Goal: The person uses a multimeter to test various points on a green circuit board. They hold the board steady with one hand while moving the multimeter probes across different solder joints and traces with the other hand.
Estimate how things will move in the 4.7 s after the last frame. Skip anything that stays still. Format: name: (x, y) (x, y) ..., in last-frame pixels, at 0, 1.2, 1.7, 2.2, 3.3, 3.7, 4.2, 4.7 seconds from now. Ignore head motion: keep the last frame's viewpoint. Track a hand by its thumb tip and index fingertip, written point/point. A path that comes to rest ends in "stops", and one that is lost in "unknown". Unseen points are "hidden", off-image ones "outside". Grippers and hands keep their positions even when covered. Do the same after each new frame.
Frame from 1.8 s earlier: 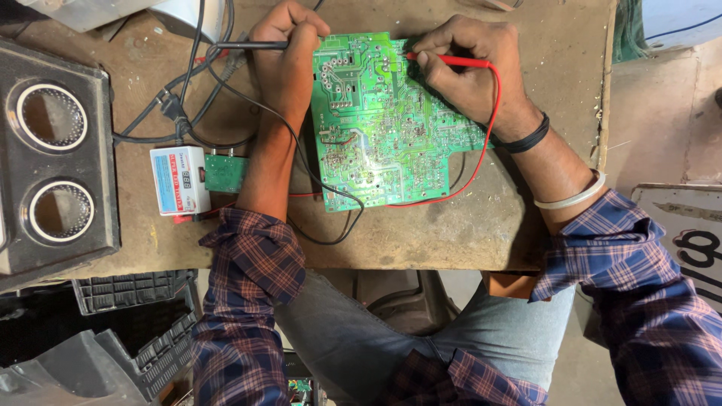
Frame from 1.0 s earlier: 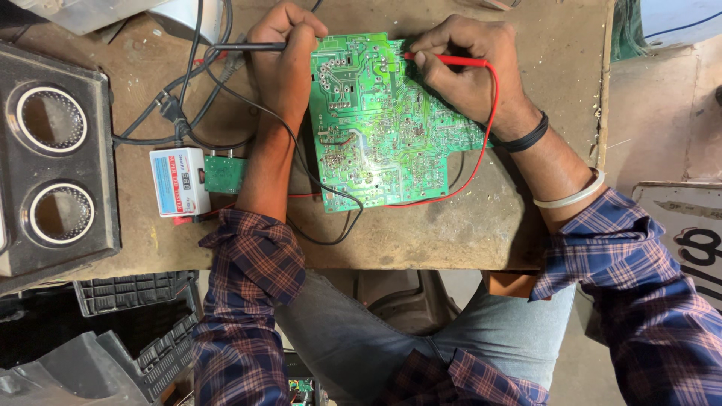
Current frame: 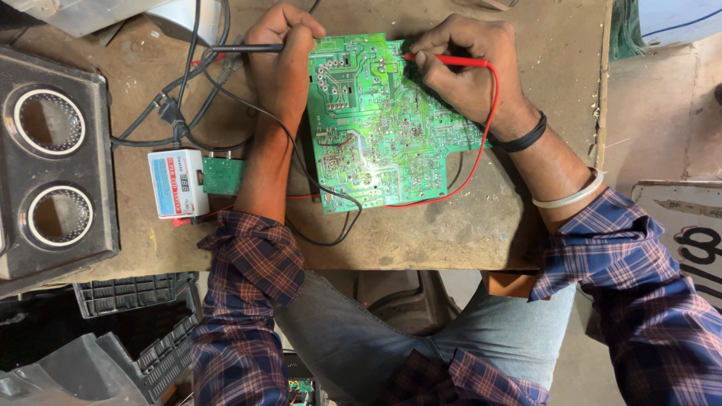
red multimeter probe: (447, 60) (432, 83) (439, 86) (429, 88) (444, 81) (443, 79) (446, 87) (445, 93)
right hand: (424, 57)/(422, 51) (414, 80)/(405, 74) (423, 83)/(410, 80) (413, 88)/(401, 82) (433, 79)/(417, 79) (436, 75)/(415, 76) (430, 88)/(415, 88) (431, 92)/(413, 97)

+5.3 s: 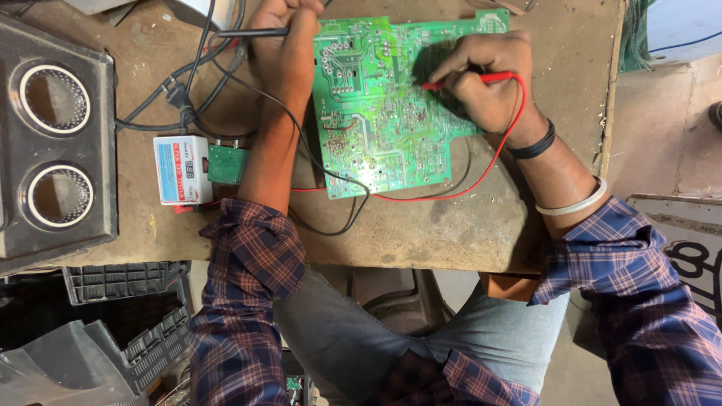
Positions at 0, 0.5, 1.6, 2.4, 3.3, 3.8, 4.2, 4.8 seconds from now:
red multimeter probe: (468, 81) (465, 87) (457, 93) (456, 96) (456, 100) (457, 99) (454, 102) (469, 90)
left hand: (307, 10)/(313, 11) (295, 8)/(307, 10) outside/(307, 15) (293, 1)/(307, 26) (294, 0)/(307, 29) (294, 0)/(309, 23) stops
right hand: (457, 74)/(439, 78) (452, 84)/(437, 89) (447, 86)/(426, 90) (446, 89)/(428, 95) (445, 94)/(427, 100) (448, 91)/(428, 99) (444, 94)/(424, 101) (458, 81)/(441, 89)

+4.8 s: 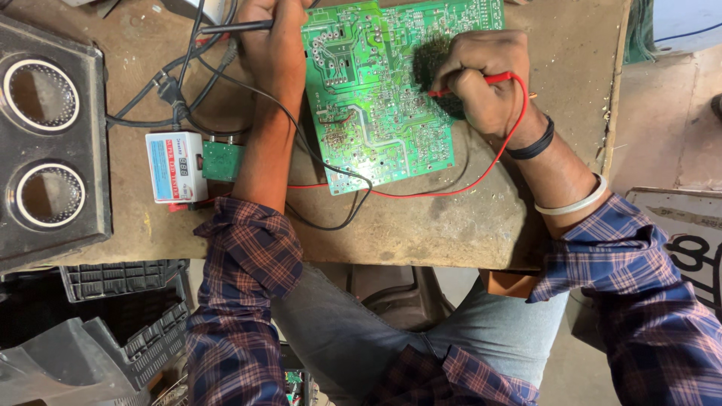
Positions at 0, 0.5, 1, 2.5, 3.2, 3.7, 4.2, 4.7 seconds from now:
green circuit board: (398, 87) (396, 86) (397, 86) (396, 86) (383, 63) stops
red multimeter probe: (472, 83) (465, 87) (467, 86) (471, 87) (460, 44) (459, 52) (440, 85) (439, 83)
black multimeter probe: (248, 26) (247, 26) (247, 25) (246, 26) (224, 27) stops
left hand: outside/(303, 14) outside/(304, 15) outside/(302, 16) (289, 1)/(302, 4) outside/(271, 10) outside/(272, 13) stops
right hand: (460, 74)/(442, 83) (457, 75)/(446, 88) (462, 74)/(448, 85) (458, 76)/(450, 89) (459, 29)/(441, 29) (427, 47)/(429, 34) (416, 93)/(408, 89) (413, 91)/(405, 87)

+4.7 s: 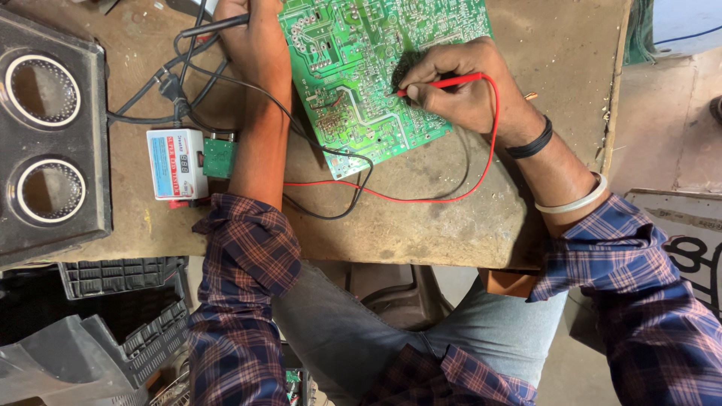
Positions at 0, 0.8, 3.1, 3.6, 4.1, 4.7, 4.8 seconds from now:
red multimeter probe: (441, 83) (439, 86) (429, 126) (431, 123) (432, 119) (432, 120) (430, 125)
black multimeter probe: (224, 25) (224, 25) (246, 19) stops
left hand: outside/(272, 16) outside/(274, 14) outside/(284, 4) outside/(286, 8) outside/(283, 14) stops
right hand: (415, 91)/(407, 87) (416, 93)/(407, 90) (412, 124)/(401, 125) stops

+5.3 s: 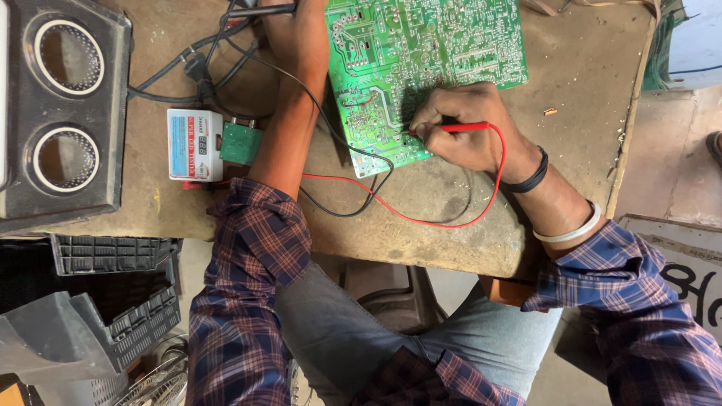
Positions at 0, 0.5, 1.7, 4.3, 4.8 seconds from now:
green circuit board: (415, 64) (417, 64) (417, 63) hidden (433, 73)
red multimeter probe: (449, 129) (446, 135) (438, 144) (436, 139) (421, 143)
black multimeter probe: (271, 10) (271, 9) (272, 10) hidden (300, 8)
right hand: (430, 128)/(421, 129) (427, 133)/(416, 133) (419, 139)/(410, 137) (410, 127)/(414, 124) (402, 140)/(399, 127)

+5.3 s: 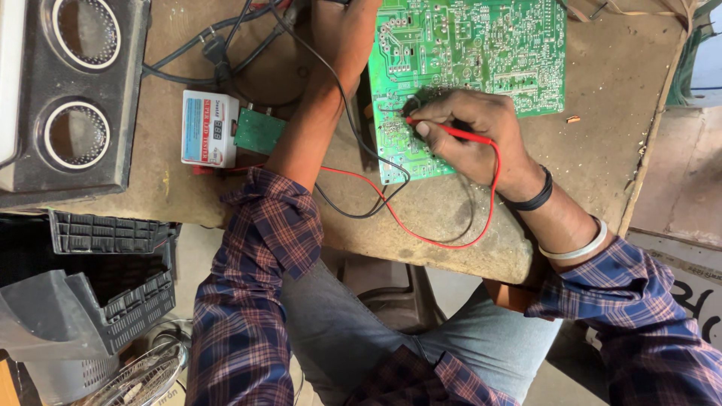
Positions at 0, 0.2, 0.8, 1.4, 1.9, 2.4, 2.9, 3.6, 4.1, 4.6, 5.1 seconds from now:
black multimeter probe: (336, 1) (336, 0) outside stops
right hand: (422, 130)/(420, 121) (420, 132)/(417, 125) (417, 133)/(415, 126) (418, 133)/(415, 124) (419, 132)/(417, 125) (424, 133)/(419, 130) (422, 133)/(418, 127) (422, 135)/(416, 127) (431, 117)/(431, 112) (415, 127)/(416, 114) (421, 141)/(414, 132)

